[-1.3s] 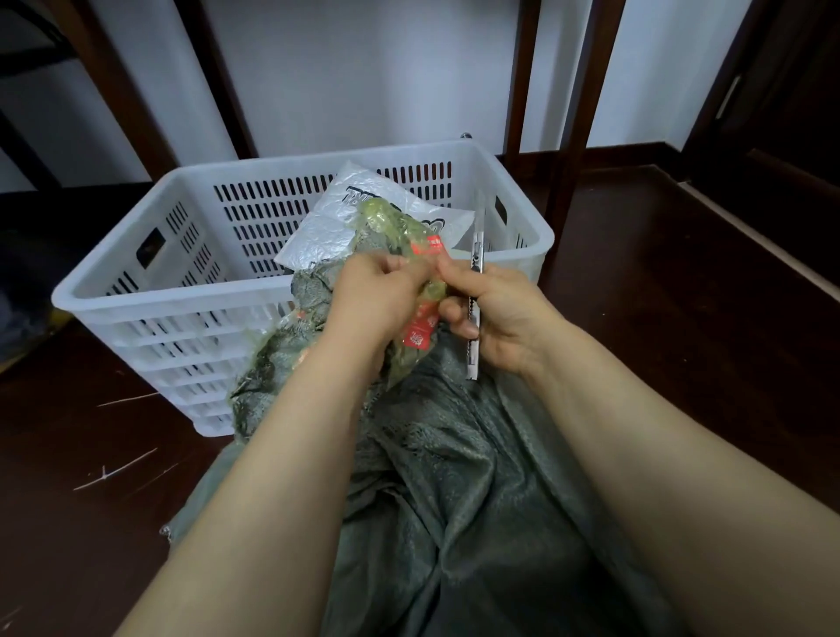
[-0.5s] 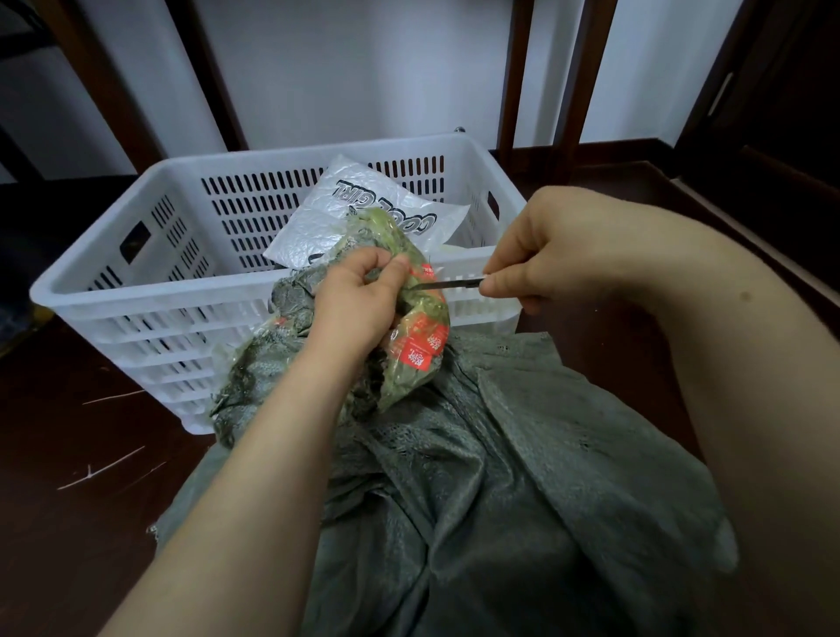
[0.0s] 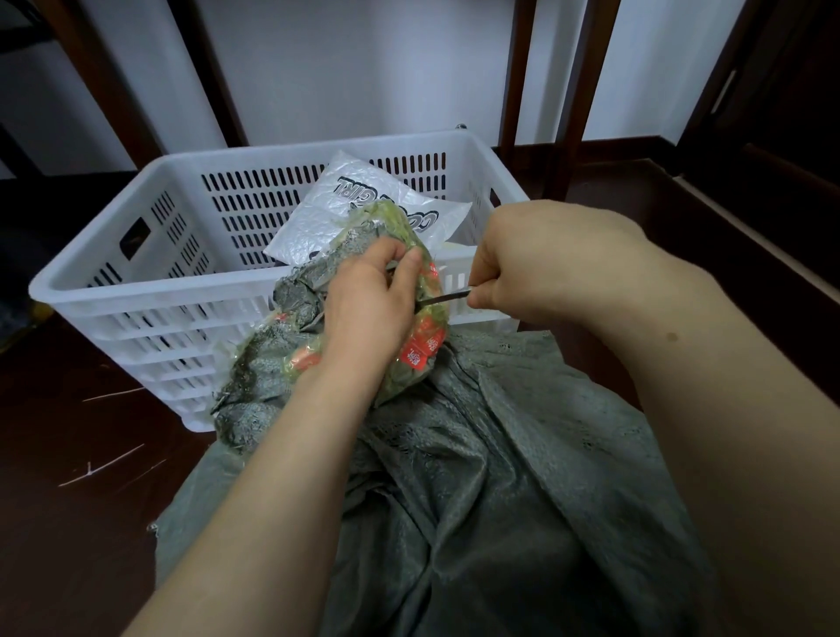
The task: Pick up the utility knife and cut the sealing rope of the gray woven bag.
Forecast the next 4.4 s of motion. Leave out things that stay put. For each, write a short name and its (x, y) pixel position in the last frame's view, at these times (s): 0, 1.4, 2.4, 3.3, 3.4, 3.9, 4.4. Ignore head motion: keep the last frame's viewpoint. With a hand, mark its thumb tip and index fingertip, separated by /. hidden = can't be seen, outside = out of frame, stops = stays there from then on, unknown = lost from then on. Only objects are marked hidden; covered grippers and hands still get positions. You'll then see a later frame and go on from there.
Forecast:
slim metal utility knife: (449, 297) (444, 324) (484, 258) (514, 293) (530, 286) (584, 270) (510, 184)
gray woven bag: (440, 473) (431, 472) (437, 469) (427, 451) (433, 451) (465, 444) (474, 462)
left hand: (417, 244)/(413, 266) (429, 274)/(412, 307) (385, 233)/(382, 269) (476, 283)/(442, 241) (483, 277)/(488, 287) (354, 318)/(333, 326) (354, 250)/(399, 270)
right hand: (475, 283)/(484, 284) (468, 315)/(487, 313) (480, 273)/(487, 297) (489, 252)/(490, 258) (500, 239)/(504, 266) (558, 239)/(555, 251) (440, 253)/(460, 211)

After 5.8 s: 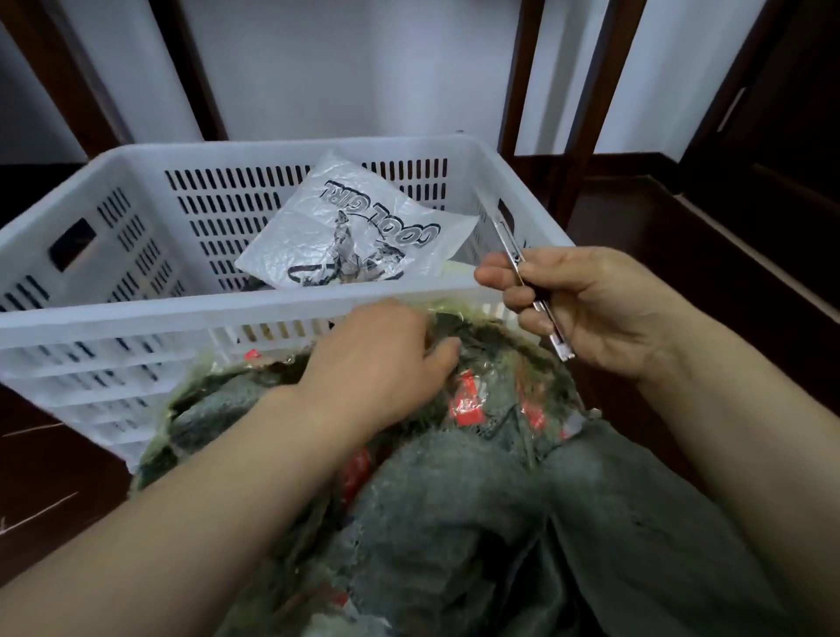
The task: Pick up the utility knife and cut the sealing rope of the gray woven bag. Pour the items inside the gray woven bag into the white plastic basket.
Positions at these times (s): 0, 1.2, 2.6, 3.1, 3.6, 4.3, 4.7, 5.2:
slim metal utility knife: (522, 273) (618, 236) outside (546, 175) outside (445, 568) (527, 465) (464, 495)
gray woven bag: (453, 499) (391, 525) hidden hidden (326, 468) (394, 556) (401, 579) (408, 622)
left hand: (466, 333)/(426, 343) (497, 523)/(516, 472) unknown
right hand: (511, 276)/(486, 274) (566, 290)/(565, 276) outside (365, 76)/(531, 386) unknown

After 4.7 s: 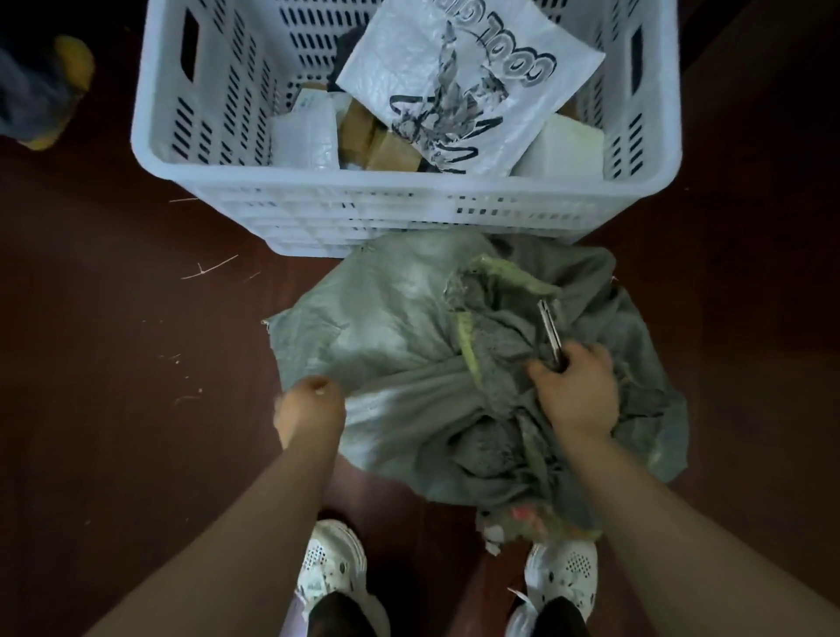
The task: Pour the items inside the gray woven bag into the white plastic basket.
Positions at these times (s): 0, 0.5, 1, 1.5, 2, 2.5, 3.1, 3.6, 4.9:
slim metal utility knife: (553, 335) (506, 329) (549, 298) hidden hidden hidden outside outside outside
gray woven bag: (466, 374) (459, 380) (421, 421) hidden hidden hidden outside outside outside
left hand: (329, 386)/(327, 381) (312, 352)/(308, 355) (285, 396)/(273, 422) unknown
right hand: (533, 362)/(548, 365) (508, 346)/(516, 346) (517, 333)/(577, 304) unknown

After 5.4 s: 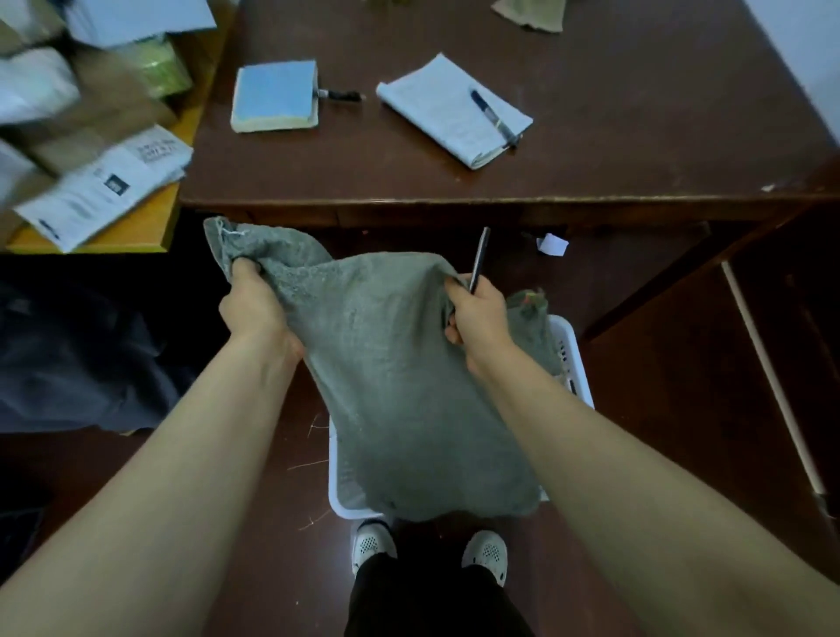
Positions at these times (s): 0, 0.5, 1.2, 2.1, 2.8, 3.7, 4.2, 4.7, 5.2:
slim metal utility knife: (479, 263) (534, 247) (471, 343) (513, 398) (531, 382) (563, 390) (586, 396) (475, 375) (448, 366)
gray woven bag: (407, 381) (418, 369) (451, 410) (454, 415) (451, 420) (430, 399) (461, 412) (452, 429) (456, 427)
left hand: (257, 257)/(270, 261) (289, 198)/(315, 195) (457, 427)/(439, 358) (434, 407)/(397, 350) (421, 368)/(413, 371) (471, 319)/(466, 303) (471, 361)/(477, 361) (476, 487)/(465, 470) (451, 462)/(441, 440)
right hand: (447, 276)/(448, 286) (497, 276)/(503, 290) (448, 368)/(458, 374) (491, 403)/(507, 420) (521, 400)/(518, 393) (493, 380)/(487, 381) (548, 420)/(543, 405) (474, 406)/(488, 391) (449, 386)/(453, 387)

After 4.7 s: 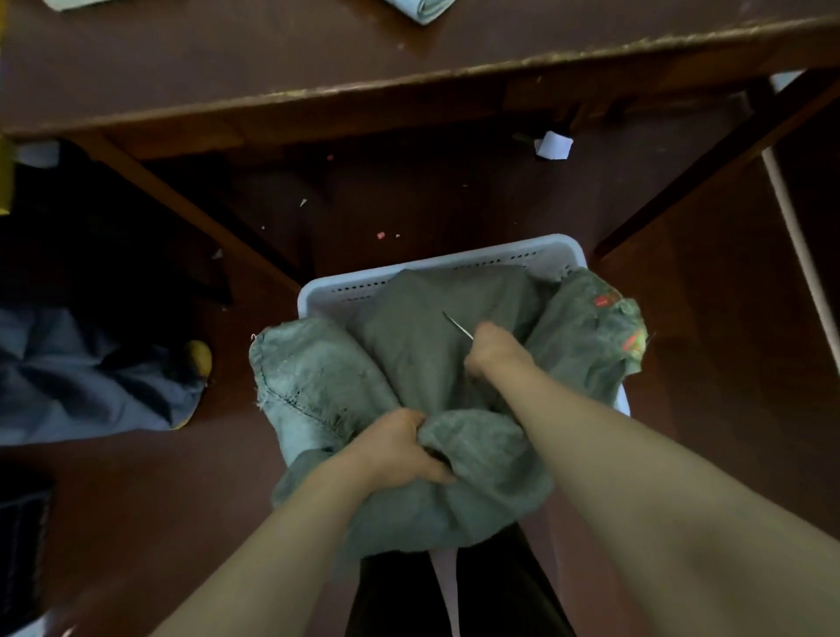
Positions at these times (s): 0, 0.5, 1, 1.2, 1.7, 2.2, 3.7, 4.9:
slim metal utility knife: (459, 327) (427, 317) (539, 296) (517, 353) (546, 337) (548, 342) hidden hidden
gray woven bag: (433, 401) (441, 392) (424, 385) (422, 397) (383, 401) (406, 398) (384, 392) (367, 370)
left hand: (462, 478)/(450, 453) (435, 438)/(423, 411) (376, 333)/(376, 326) (408, 360)/(390, 335) (455, 327)/(436, 308) (418, 297)/(449, 222) (312, 407)/(304, 412) outside/(68, 151)
right hand: (460, 366)/(477, 343) (430, 343)/(435, 341) (510, 327)/(505, 308) (501, 384)/(508, 369) (525, 349)/(513, 344) (519, 337)/(510, 346) (489, 345)/(486, 345) (633, 290)/(632, 302)

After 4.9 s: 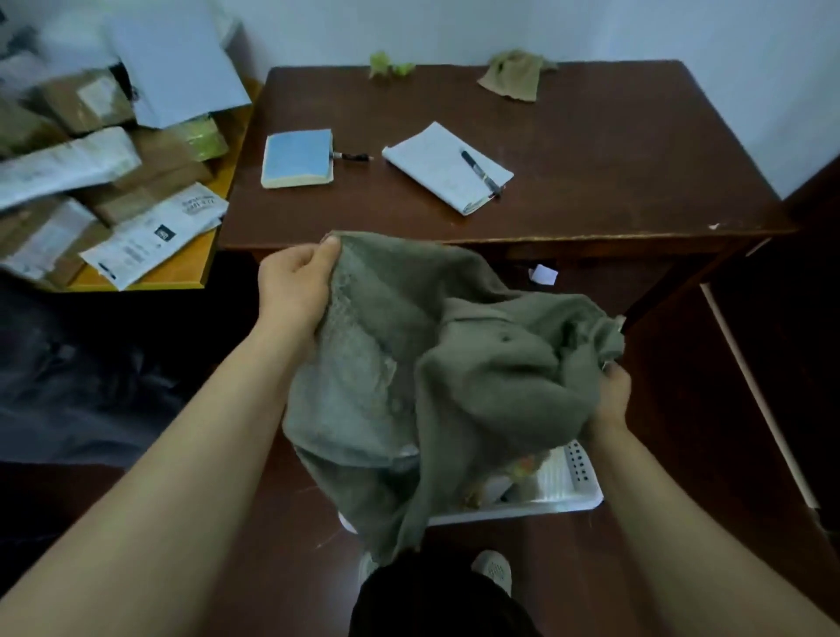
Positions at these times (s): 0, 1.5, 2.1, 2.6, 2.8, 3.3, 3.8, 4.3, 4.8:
slim metal utility knife: hidden (486, 404) (502, 423) (475, 388) (443, 384) (490, 365) (549, 341) (602, 328) hidden
gray woven bag: (440, 381) (428, 428) (428, 444) (415, 432) (403, 430) (403, 409) (413, 405) (445, 396) (458, 391)
left hand: (330, 243)/(342, 275) (436, 408)/(420, 384) (437, 428)/(431, 410) (406, 422)/(402, 412) (392, 398)/(395, 396) (396, 349)/(409, 341) (382, 351)/(397, 345) (415, 337)/(428, 312) (380, 380)/(363, 324)
right hand: (571, 359)/(569, 363) (497, 411)/(488, 390) (502, 437)/(504, 434) (447, 407)/(456, 376) (417, 420)/(422, 370) (471, 402)/(466, 397) (537, 348)/(524, 354) (548, 364)/(557, 315) (511, 339)/(518, 329)

